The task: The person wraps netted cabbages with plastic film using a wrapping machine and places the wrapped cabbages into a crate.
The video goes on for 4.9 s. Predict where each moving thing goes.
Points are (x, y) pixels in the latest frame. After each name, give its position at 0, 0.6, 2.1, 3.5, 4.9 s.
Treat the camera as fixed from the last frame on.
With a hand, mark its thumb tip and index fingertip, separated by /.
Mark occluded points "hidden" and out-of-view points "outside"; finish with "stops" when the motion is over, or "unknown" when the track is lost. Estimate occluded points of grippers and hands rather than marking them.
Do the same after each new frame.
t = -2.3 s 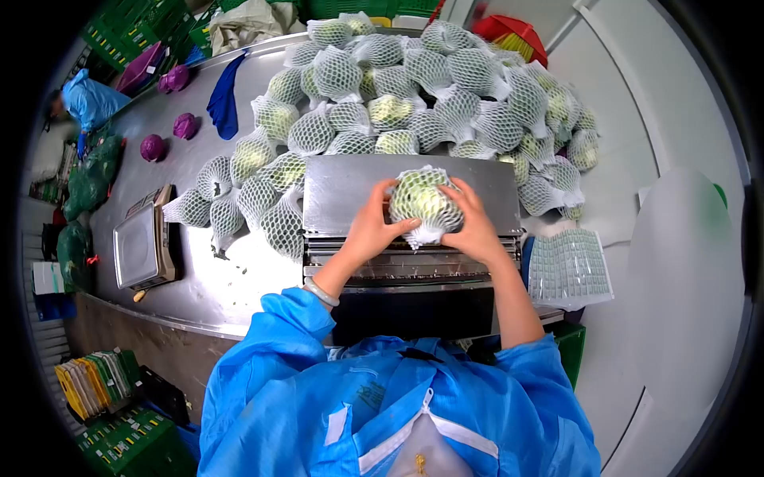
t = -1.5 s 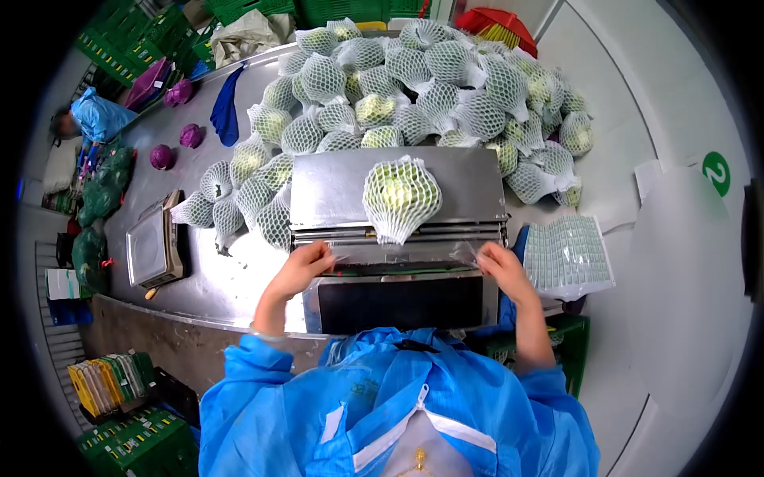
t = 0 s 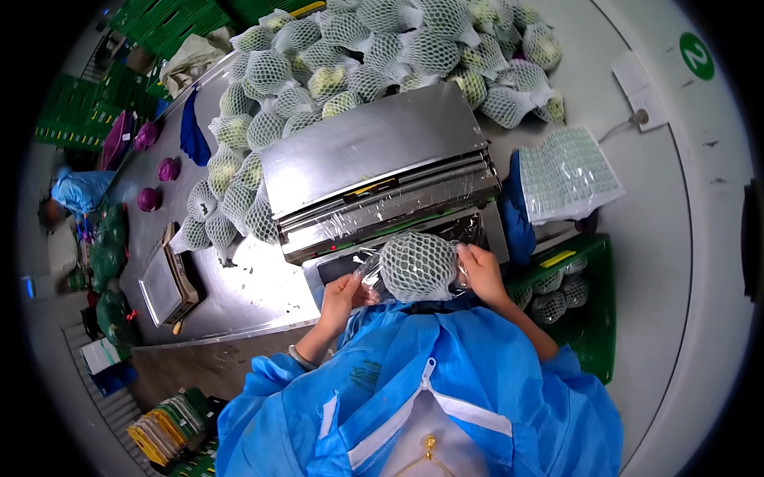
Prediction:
cabbage in white foam net: (418, 266) (415, 293) (533, 337) hidden hidden
cabbage in white foam net: (221, 231) (221, 231) hidden (198, 217) (356, 137)
clear plastic wrapping film: (412, 267) (389, 214) (389, 214) (389, 214) (371, 181)
left hand: (359, 273)/(369, 285) (403, 281)/(402, 272) (532, 318)/(548, 309) (201, 226)/(200, 221) (253, 186)/(263, 194)
right hand: (459, 248)/(463, 267) (428, 267)/(421, 268) (535, 353)/(555, 331) (418, 254)/(414, 247) (489, 132)/(483, 141)

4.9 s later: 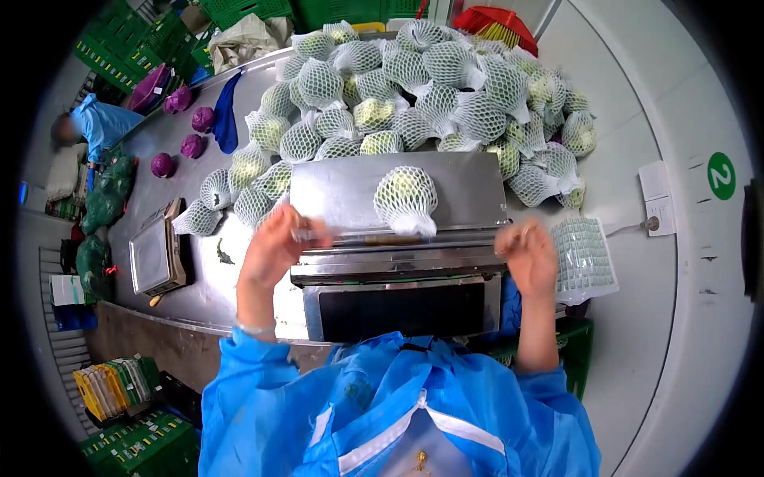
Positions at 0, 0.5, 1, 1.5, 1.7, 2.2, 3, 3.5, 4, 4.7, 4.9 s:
cabbage in white foam net: (406, 199) (405, 203) (410, 314) (411, 323) (415, 318) (405, 423) (545, 400) (544, 384) (550, 368) hidden hidden
cabbage in white foam net: (253, 205) (253, 205) (253, 205) (253, 205) (253, 205) (253, 205) (253, 205) (253, 205) (253, 205) (232, 196) (295, 182)
clear plastic wrapping film: (406, 242) (404, 219) (413, 277) (407, 323) (395, 261) stops
left hand: (293, 215)/(300, 225) (398, 214)/(389, 178) (389, 294)/(398, 311) (364, 312)/(361, 323) (395, 314)/(391, 310) (443, 377)/(434, 384) (557, 398)/(551, 387) (532, 376)/(533, 369) (294, 244)/(289, 232) (215, 207)/(233, 195) (256, 190)/(292, 178)
right hand: (524, 228)/(516, 235) (433, 200)/(438, 192) (441, 323)/(448, 331) (457, 309)/(463, 320) (437, 309)/(442, 312) (416, 401)/(410, 391) (542, 427)/(564, 412) (539, 386)/(550, 394) (551, 370)/(560, 364) (395, 317)/(392, 308) (343, 258)/(352, 216)

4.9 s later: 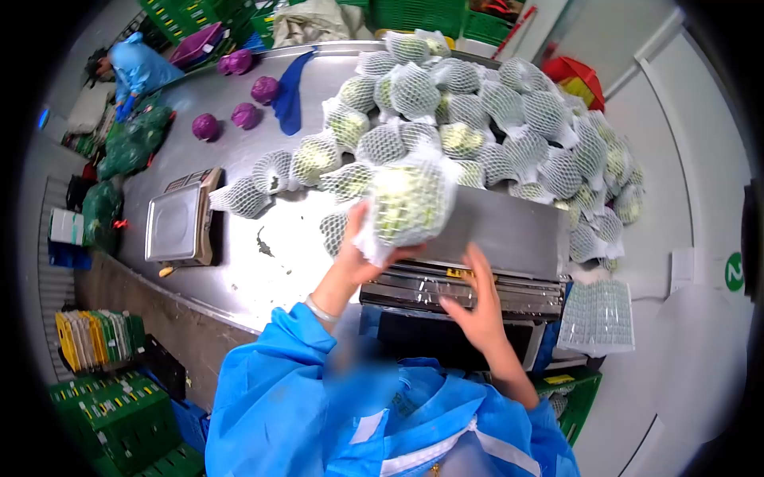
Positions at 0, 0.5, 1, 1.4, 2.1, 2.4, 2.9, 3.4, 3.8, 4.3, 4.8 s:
cabbage in white foam net: (408, 203) (500, 244) (497, 246) (497, 246) (498, 246) (495, 339) (474, 356) (471, 358) (460, 438) (506, 464) (547, 456)
clear plastic wrapping film: (448, 292) (448, 292) (469, 296) (484, 307) (489, 256) (481, 313) (461, 294) stops
left hand: (365, 200)/(404, 196) (474, 260)/(466, 231) (428, 286)/(418, 284) (424, 296)/(419, 298) (487, 286)/(480, 222) (490, 330)/(481, 329) (437, 358)/(438, 371) (455, 355)/(450, 346) (493, 390)/(482, 397) (527, 445)/(527, 440) (554, 455)/(559, 440)
right hand: (452, 297)/(473, 258) (520, 285)/(542, 249) (539, 300)/(542, 303) (575, 317)/(570, 321) (536, 241)/(524, 237) (528, 342)/(525, 342) (502, 349)/(509, 347) (493, 330)/(478, 330) (481, 420)/(474, 415) (533, 467)/(538, 449) (544, 461)/(552, 453)

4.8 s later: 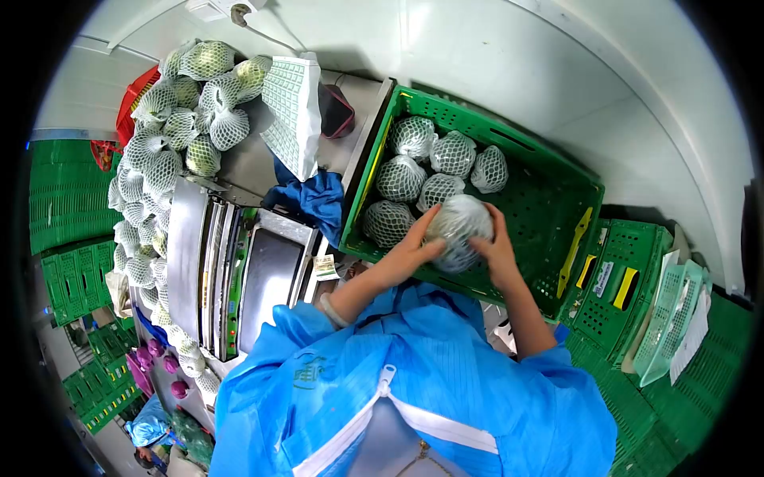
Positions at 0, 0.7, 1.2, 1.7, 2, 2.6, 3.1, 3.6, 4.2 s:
cabbage in white foam net: (458, 231) (483, 199) hidden hidden hidden hidden hidden hidden hidden
cabbage in white foam net: (191, 362) (191, 362) (191, 362) (184, 367) (155, 331) (172, 286) (172, 286) (172, 277) (185, 311)
clear plastic wrapping film: (231, 288) (231, 288) (231, 288) (231, 288) (231, 288) (231, 288) (215, 299) (194, 267) (192, 299)
left hand: (433, 240)/(429, 207) (226, 306)/(231, 295) (189, 369)/(188, 379) (186, 367)/(177, 375) (167, 340)/(149, 335) (180, 336)/(179, 336) (200, 350)/(205, 354) (166, 293)/(169, 290) (176, 326)/(192, 312)
right hand: (464, 240)/(482, 205) (474, 203)/(494, 180) (267, 262)/(260, 256) (229, 305)/(222, 302) (177, 308)/(163, 296) (191, 261)/(175, 251) (197, 261)/(203, 260) (165, 247)/(169, 242) (178, 309)/(187, 297)

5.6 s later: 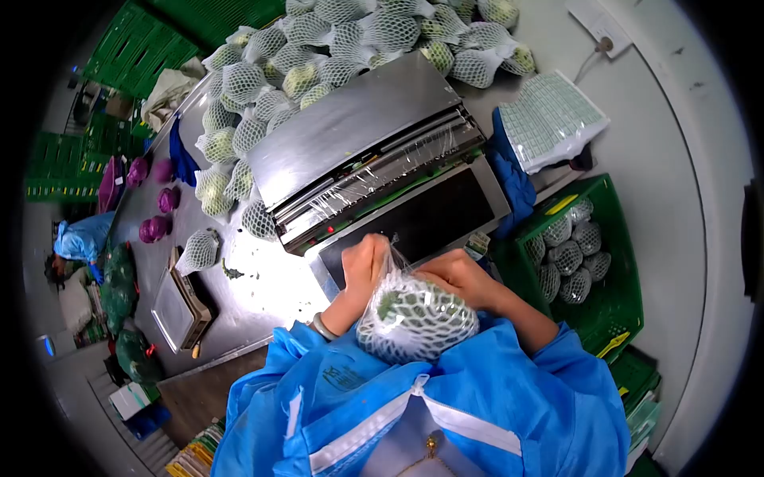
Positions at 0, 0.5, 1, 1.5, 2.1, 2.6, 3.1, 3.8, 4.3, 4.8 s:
cabbage in white foam net: (417, 320) (477, 341) (587, 298) (565, 312) hidden hidden hidden hidden hidden hidden
cabbage in white foam net: (199, 250) (199, 250) (199, 250) (199, 250) (199, 250) (202, 246) (193, 238) (359, 119) (351, 124) (348, 119)
clear plastic wrapping film: (376, 179) (376, 179) (376, 179) (376, 179) (376, 179) (376, 179) (376, 179) (376, 179) (384, 181) (358, 135)
left hand: (392, 244)/(390, 250) (478, 270)/(486, 276) (587, 270)/(577, 271) (549, 302)/(561, 298) (488, 193)/(490, 170) (212, 250)/(188, 244) (187, 234)/(178, 234) (352, 148)/(338, 153) (321, 198)/(316, 207) (312, 119)/(310, 122)
right hand: (416, 283)/(413, 280) (521, 323)/(533, 306) (602, 324)/(610, 292) (563, 325)/(580, 308) (568, 295)/(580, 279) (482, 251)/(477, 240) (409, 214)/(400, 205) (374, 133)/(365, 94) (439, 135)/(448, 138) (377, 87)/(383, 88)

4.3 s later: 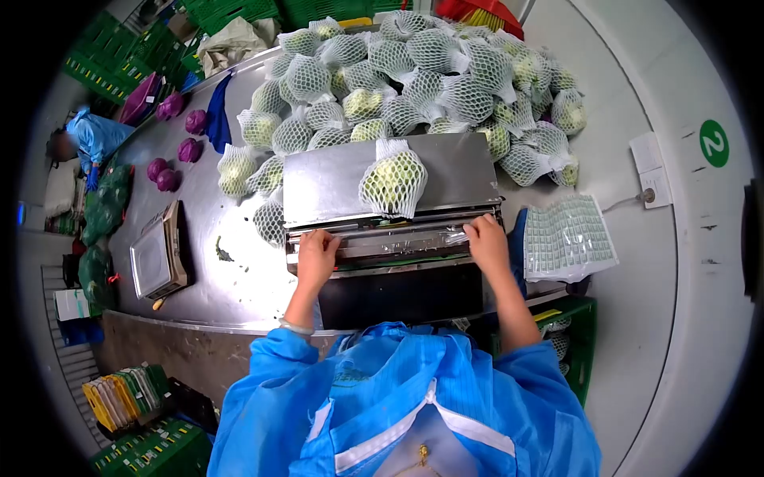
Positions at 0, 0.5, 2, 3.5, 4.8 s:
cabbage in white foam net: (393, 181) (392, 175) (409, 304) (562, 413) hidden
clear plastic wrapping film: (400, 244) (394, 191) (395, 238) stops
left hand: (339, 240)/(331, 246) (359, 161)/(356, 161) (383, 290)/(379, 288) (563, 424)/(568, 405) (391, 337)/(399, 328)
right hand: (467, 227)/(474, 232) (431, 157)/(436, 158) (439, 283)/(445, 291) (559, 423)/(573, 417) (436, 354)/(436, 352)

